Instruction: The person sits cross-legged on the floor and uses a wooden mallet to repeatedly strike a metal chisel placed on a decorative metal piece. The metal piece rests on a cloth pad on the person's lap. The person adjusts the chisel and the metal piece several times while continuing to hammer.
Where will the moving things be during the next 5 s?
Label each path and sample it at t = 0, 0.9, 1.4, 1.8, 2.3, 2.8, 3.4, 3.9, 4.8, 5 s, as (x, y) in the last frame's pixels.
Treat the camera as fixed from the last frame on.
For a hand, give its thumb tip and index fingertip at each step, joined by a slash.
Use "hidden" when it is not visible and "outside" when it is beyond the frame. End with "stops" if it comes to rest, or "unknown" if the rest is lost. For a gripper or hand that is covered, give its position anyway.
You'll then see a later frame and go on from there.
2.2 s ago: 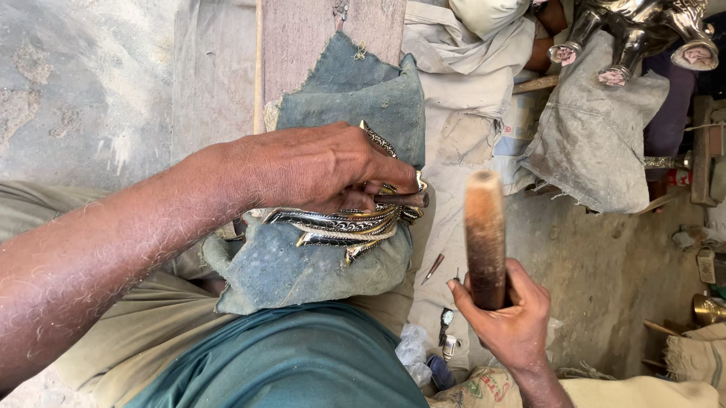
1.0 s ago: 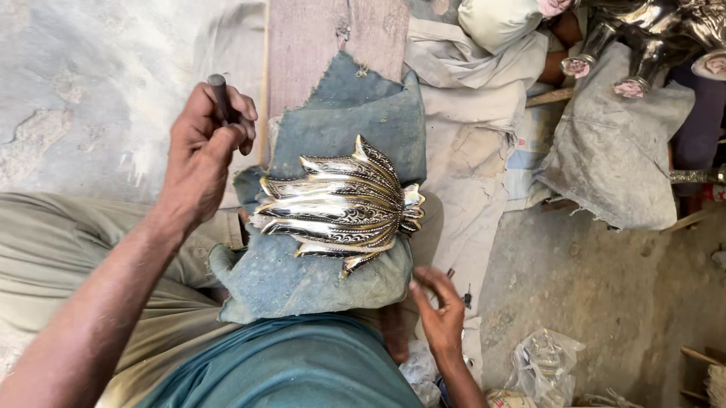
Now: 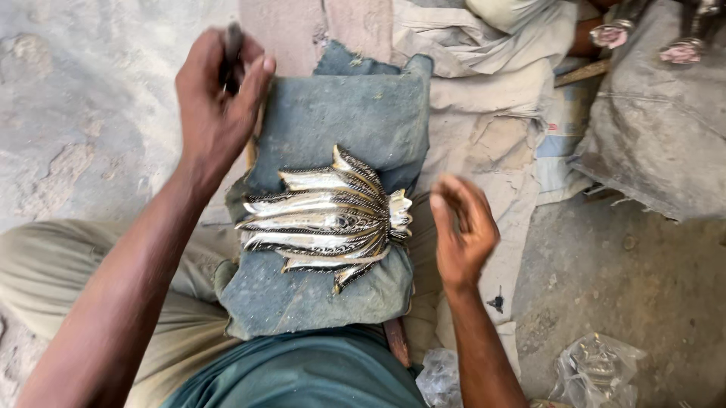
wooden mallet stick: (396, 339) (396, 339) (396, 339) (396, 339) (396, 339) (394, 338) (455, 289) (464, 217) (475, 227) (491, 219)
metal chisel: (231, 54) (258, 174) (272, 236) (269, 252) (238, 238) (277, 180) (342, 202) (350, 201) (346, 202) (352, 205)
lotus-shaped engraved metal piece: (329, 220) (352, 224) (348, 228) (338, 233) (351, 229) stops
blue-green cloth pad: (327, 181) (327, 181) (327, 181) (327, 181) (324, 174) (332, 166) stops
left hand: (265, 67)/(253, 68) (309, 211)/(297, 190) (289, 244)/(278, 223) (283, 261)/(282, 236) (250, 240)/(252, 213) (288, 211)/(294, 184) (326, 232)/(357, 187) (331, 228)/(363, 184) (329, 232)/(365, 186) (325, 235)/(364, 186)
right hand: (431, 200)/(438, 182) (429, 224)/(419, 237) (433, 214)/(419, 210) (380, 142)/(387, 120) (273, 137)/(276, 93) (403, 184)/(400, 172) (434, 288)/(446, 267) (447, 264)/(459, 216) (444, 270)/(453, 216) (446, 267)/(457, 224)

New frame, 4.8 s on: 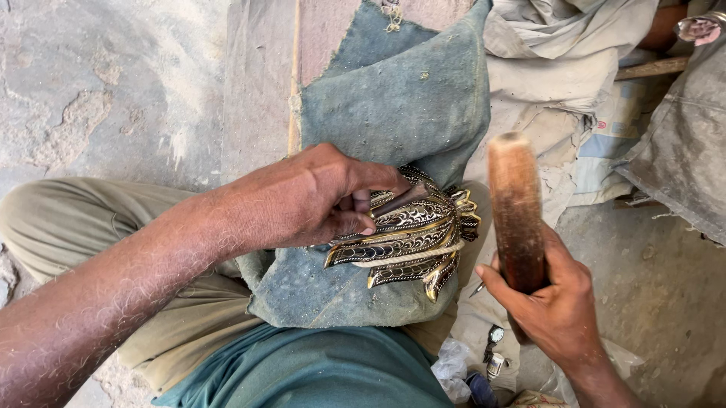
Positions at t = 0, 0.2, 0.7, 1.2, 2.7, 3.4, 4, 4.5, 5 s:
wooden mallet stick: (518, 227) (538, 221) (604, 240) (526, 248) (517, 250) (583, 342) (615, 257) (540, 196) (529, 188)
metal chisel: (397, 201) (401, 202) (402, 203) (401, 208) (398, 209) (155, 208) (425, 196) (441, 201) (430, 193)
left hand: (375, 232)/(420, 185) (368, 233)/(416, 181) (371, 235)/(418, 185) (367, 237)/(418, 187) (366, 241)/(420, 200) (133, 235)/(140, 208) (416, 226)/(428, 196) (424, 227)/(452, 186) (413, 223)/(441, 182)
right hand: (486, 277)/(506, 220) (488, 274)/(508, 228) (506, 268)/(532, 243) (490, 290)/(503, 272) (491, 283)/(507, 272) (509, 307)/(546, 297) (545, 299)/(570, 257) (545, 251)/(566, 230) (549, 249)/(555, 225)

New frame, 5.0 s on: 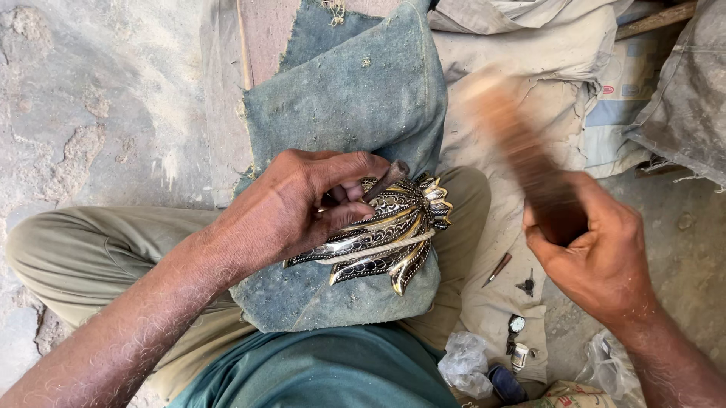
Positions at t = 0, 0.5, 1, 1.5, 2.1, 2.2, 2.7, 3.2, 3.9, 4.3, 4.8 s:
wooden mallet stick: (528, 164) (494, 189) (546, 148) (502, 173) (504, 163) (530, 157) (509, 157) (487, 174) (522, 141) (541, 135) (479, 183)
left hand: (370, 215)/(393, 169) (368, 216)/(392, 168) (372, 210)/(393, 165) (369, 213)/(393, 164) (366, 215)/(389, 166) (366, 214)/(389, 166) (364, 218)/(386, 166) (362, 220)/(381, 169) (359, 221)/(381, 169) stops
right hand: (540, 228)/(542, 200) (536, 225)/(543, 197) (531, 223)/(534, 197) (534, 214)/(537, 188) (529, 216)/(529, 187) (530, 217)/(529, 187) (526, 214)/(530, 186) (525, 218)/(526, 190) (515, 221)/(511, 195) (519, 219)/(517, 196) (517, 218)/(517, 197)

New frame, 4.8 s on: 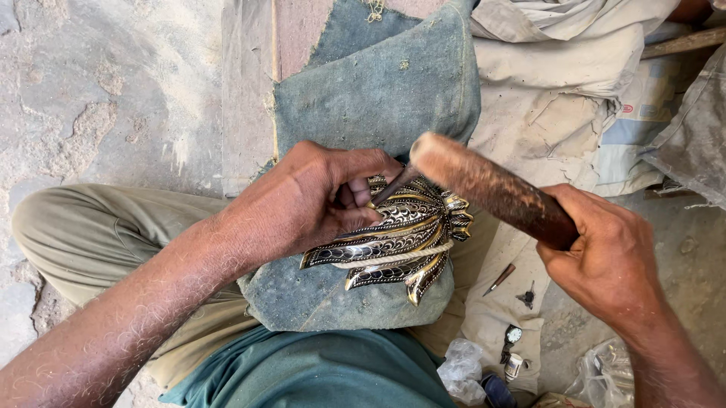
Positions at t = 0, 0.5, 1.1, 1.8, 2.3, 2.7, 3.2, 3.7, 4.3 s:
wooden mallet stick: (497, 190) (507, 170) (496, 183) (577, 148) (643, 179) (546, 183) (650, 181) (628, 182) (575, 202)
metal chisel: (392, 186) (391, 184) (389, 184) (393, 191) (397, 187) (404, 175) (410, 187) stops
left hand: (375, 221)/(405, 168) (375, 221)/(403, 166) (372, 223)/(400, 171) (370, 226)/(401, 179) (369, 221)/(399, 176) (395, 217)/(414, 168) (396, 221)/(424, 174) (396, 225)/(426, 180) (403, 222)/(434, 179)
right hand: (534, 229)/(535, 208) (532, 222)/(535, 197) (533, 229)/(534, 205) (534, 233)/(532, 206) (542, 218)/(551, 191) (517, 244)/(526, 218) (569, 238)/(590, 211) (551, 245)/(561, 220) (546, 268)/(566, 243)

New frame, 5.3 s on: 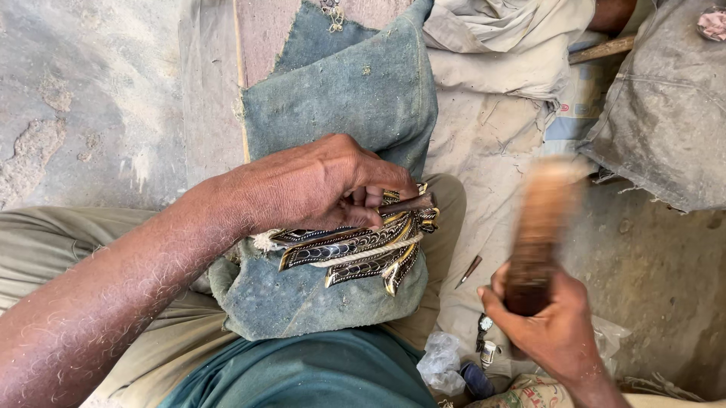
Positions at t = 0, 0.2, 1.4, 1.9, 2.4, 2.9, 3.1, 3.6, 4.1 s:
wooden mallet stick: (538, 240) (580, 242) (507, 224) (510, 221) (568, 210) (575, 319) (620, 217) (615, 172) (525, 171)
metal chisel: (406, 204) (407, 200) (400, 195) (399, 193) (401, 191) (370, 159) (372, 167) (366, 161) (350, 175)
left hand: (383, 234)/(420, 199) (386, 230)/(423, 194) (385, 225)/(419, 188) (383, 221)/(418, 186) (380, 221)/(412, 182) (373, 197)/(363, 165) (369, 201)/(367, 167) (358, 203)/(373, 159) (343, 207)/(353, 163)
right hand: (481, 297)/(497, 278) (488, 288)/(502, 273) (496, 267)/(515, 256) (494, 267)/(511, 257) (495, 264)/(510, 248) (454, 285)/(483, 258) (514, 244)/(550, 210) (556, 224)/(580, 188) (487, 248)/(514, 201)

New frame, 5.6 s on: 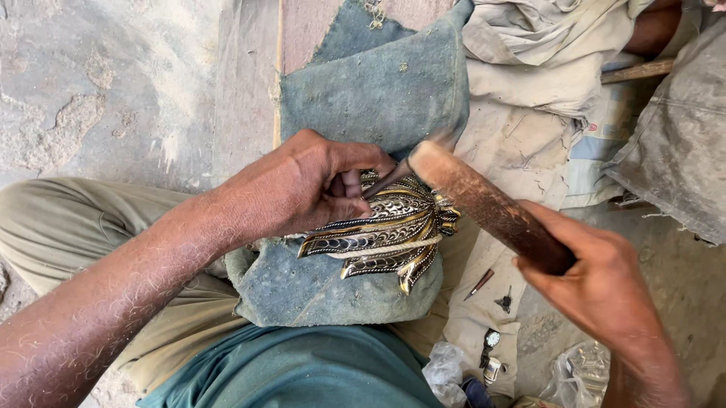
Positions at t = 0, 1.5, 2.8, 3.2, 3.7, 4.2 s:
wooden mallet stick: (493, 210) (508, 298) (552, 218) (579, 227) (523, 287) (591, 299)
metal chisel: (386, 180) (405, 218) (312, 157) (382, 182) (404, 208) (403, 210)
left hand: (368, 213)/(395, 168) (376, 241)/(434, 211) (323, 200)/(300, 175) (361, 219)/(395, 176) (373, 236)/(425, 207) (371, 234)/(424, 207)
right hand: (526, 255)/(538, 200) (454, 336)/(477, 307) (508, 261)/(524, 215) (498, 289)/(523, 249) (466, 328)/(491, 305) (473, 320)/(491, 308)

